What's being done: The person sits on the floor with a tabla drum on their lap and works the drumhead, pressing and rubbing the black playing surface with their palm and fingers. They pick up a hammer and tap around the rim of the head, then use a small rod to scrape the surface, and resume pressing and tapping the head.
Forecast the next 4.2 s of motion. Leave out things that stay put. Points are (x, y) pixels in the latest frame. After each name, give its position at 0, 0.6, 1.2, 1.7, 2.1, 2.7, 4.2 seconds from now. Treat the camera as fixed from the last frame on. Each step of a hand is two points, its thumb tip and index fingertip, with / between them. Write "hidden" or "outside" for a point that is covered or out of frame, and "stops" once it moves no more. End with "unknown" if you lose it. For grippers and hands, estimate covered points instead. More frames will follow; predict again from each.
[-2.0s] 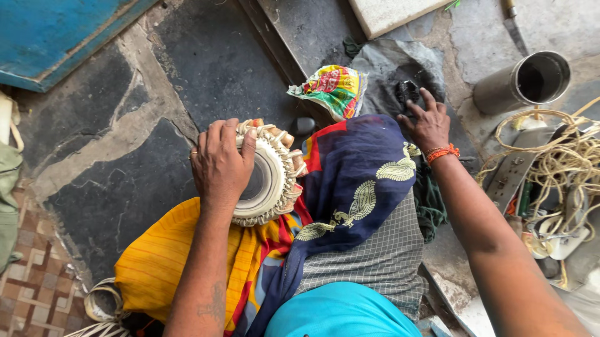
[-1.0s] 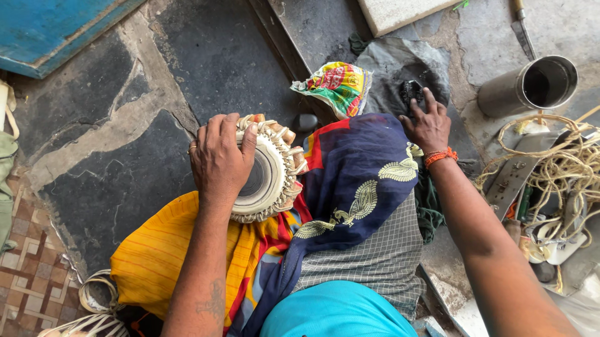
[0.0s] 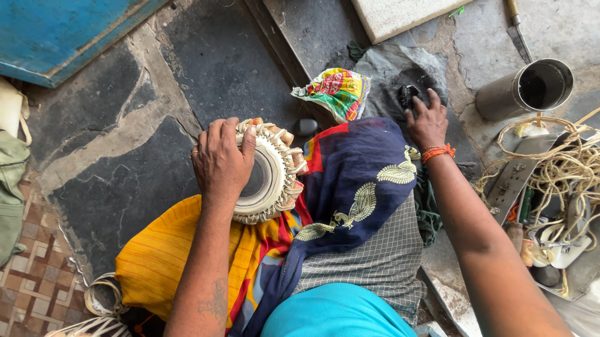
small tabla drum with braided rim: (255, 172) (230, 198) (156, 215) (169, 206) (177, 219) (177, 216) (163, 216)
left hand: (250, 130)/(234, 121) (212, 154)/(197, 159) (136, 186)/(145, 161) (149, 167)/(161, 153) (159, 182)/(168, 167) (155, 180)/(165, 166) (145, 175)/(146, 184)
right hand: (402, 105)/(412, 87) (426, 113)/(411, 119) (258, 190)/(249, 188) (147, 250)/(126, 220) (127, 268)/(112, 234) (148, 263)/(134, 236) (158, 211)/(161, 181)

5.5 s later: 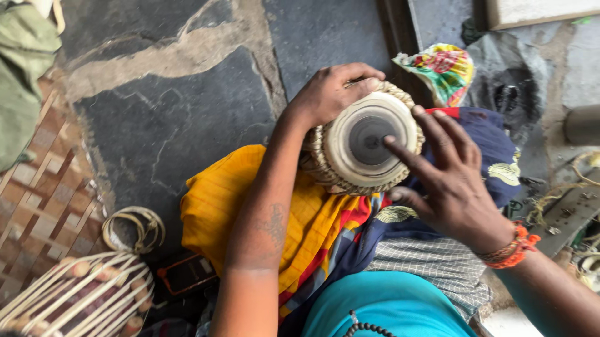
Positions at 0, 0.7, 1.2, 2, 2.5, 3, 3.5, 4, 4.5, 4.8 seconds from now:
small tabla drum with braided rim: (368, 139) (370, 135) (370, 134) (375, 128) (377, 126) (376, 126) (379, 127) (372, 130) (379, 130) (378, 131)
left hand: (376, 83)/(379, 75) (379, 78)/(380, 73) (379, 75)/(380, 70) (366, 73)/(355, 56) (386, 68)/(387, 49) (386, 71)/(389, 61) (384, 76)/(388, 66) (372, 74)/(366, 66) (386, 71)/(388, 68) (385, 69)/(389, 67)
right hand: (387, 197)/(388, 142) (378, 188)/(370, 139) (380, 179)/(384, 132) (409, 129)/(425, 79) (393, 159)/(396, 109) (384, 183)/(382, 131) (379, 170)/(382, 125) (389, 144)/(401, 102) (390, 170)/(389, 127) (394, 175)/(391, 130)

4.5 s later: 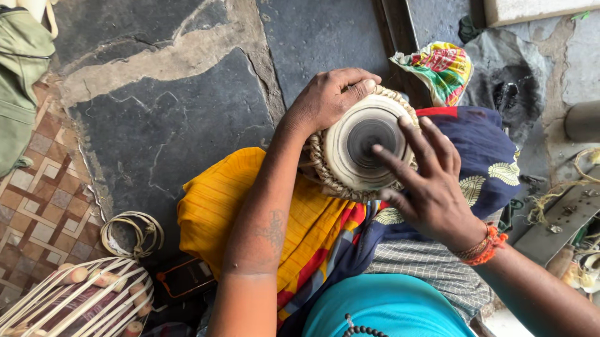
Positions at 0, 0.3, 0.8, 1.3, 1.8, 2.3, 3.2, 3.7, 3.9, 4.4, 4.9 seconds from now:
small tabla drum with braided rim: (367, 143) (366, 144) (366, 145) (367, 147) (362, 155) (370, 147) (371, 147) (372, 147) (372, 147) (366, 144) (365, 146)
left hand: (371, 84)/(375, 80) (370, 82)/(375, 79) (370, 85)/(376, 81) (370, 87)/(374, 82) (378, 99)/(383, 86) (378, 84)/(385, 82) (379, 86)/(385, 83) (381, 86)/(387, 82) (378, 85)/(384, 80) stops
right hand: (377, 185)/(375, 143) (382, 190)/(378, 144) (368, 205)/(367, 157) outside/(172, 282) (369, 195)/(370, 146) (376, 204)/(373, 158) (376, 196)/(375, 149) (384, 192)/(383, 149) (371, 182)/(380, 140) (381, 178)/(383, 134) (372, 200)/(369, 151)

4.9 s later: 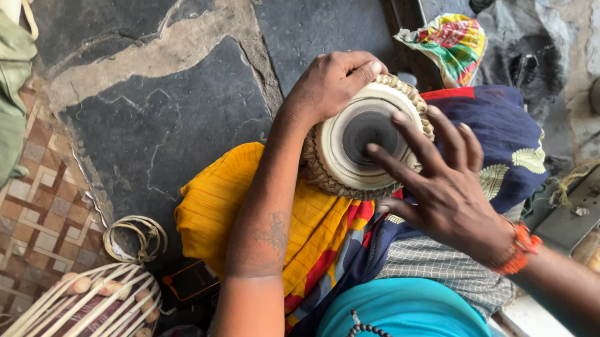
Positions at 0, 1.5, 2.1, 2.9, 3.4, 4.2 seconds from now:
left hand: (376, 65)/(380, 65) (356, 56)/(333, 64) (382, 71)/(381, 66) (385, 72)/(382, 70) (387, 72)/(380, 75) (383, 72)/(379, 69)
right hand: (376, 201)/(371, 145) (413, 126)/(430, 72) (382, 198)/(379, 143) (377, 205)/(372, 153) (381, 196)/(377, 143) (374, 187)/(376, 137)

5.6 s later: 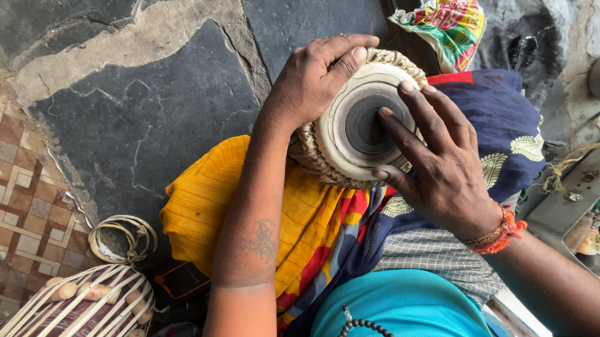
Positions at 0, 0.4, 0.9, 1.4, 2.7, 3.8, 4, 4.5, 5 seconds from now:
left hand: (362, 51)/(372, 39) (365, 55)/(365, 41) (357, 50)/(355, 53) (358, 50)/(356, 51) (353, 52)/(353, 49) (360, 63)/(367, 42) (349, 62)/(346, 53) (356, 61)/(366, 46) (358, 58)/(370, 46)
right hand: (377, 173)/(386, 115) (374, 188)/(366, 133) (373, 197)/(370, 139) (374, 193)/(369, 136) (375, 176)/(376, 124) (375, 174)/(371, 121) (382, 168)/(385, 115) (389, 189)/(382, 133) (377, 187)/(368, 138)

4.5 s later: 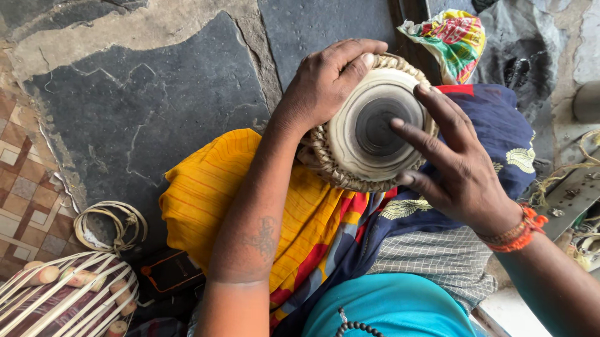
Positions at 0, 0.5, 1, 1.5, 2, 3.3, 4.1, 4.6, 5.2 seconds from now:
left hand: (369, 57)/(379, 44) (372, 54)/(383, 44) (363, 59)/(369, 52) (382, 63)/(386, 50) (378, 64)/(386, 52) (366, 64)/(377, 56) (362, 57)/(371, 50) (364, 55)/(374, 51) (353, 53)/(360, 45)
right hand: (393, 182)/(391, 126) (380, 181)/(375, 131) (385, 178)/(392, 124) (399, 148)/(408, 97) (379, 186)/(374, 137) (375, 173)/(374, 132) (383, 164)/(389, 115) (368, 183)/(366, 137) (380, 160)/(392, 109)

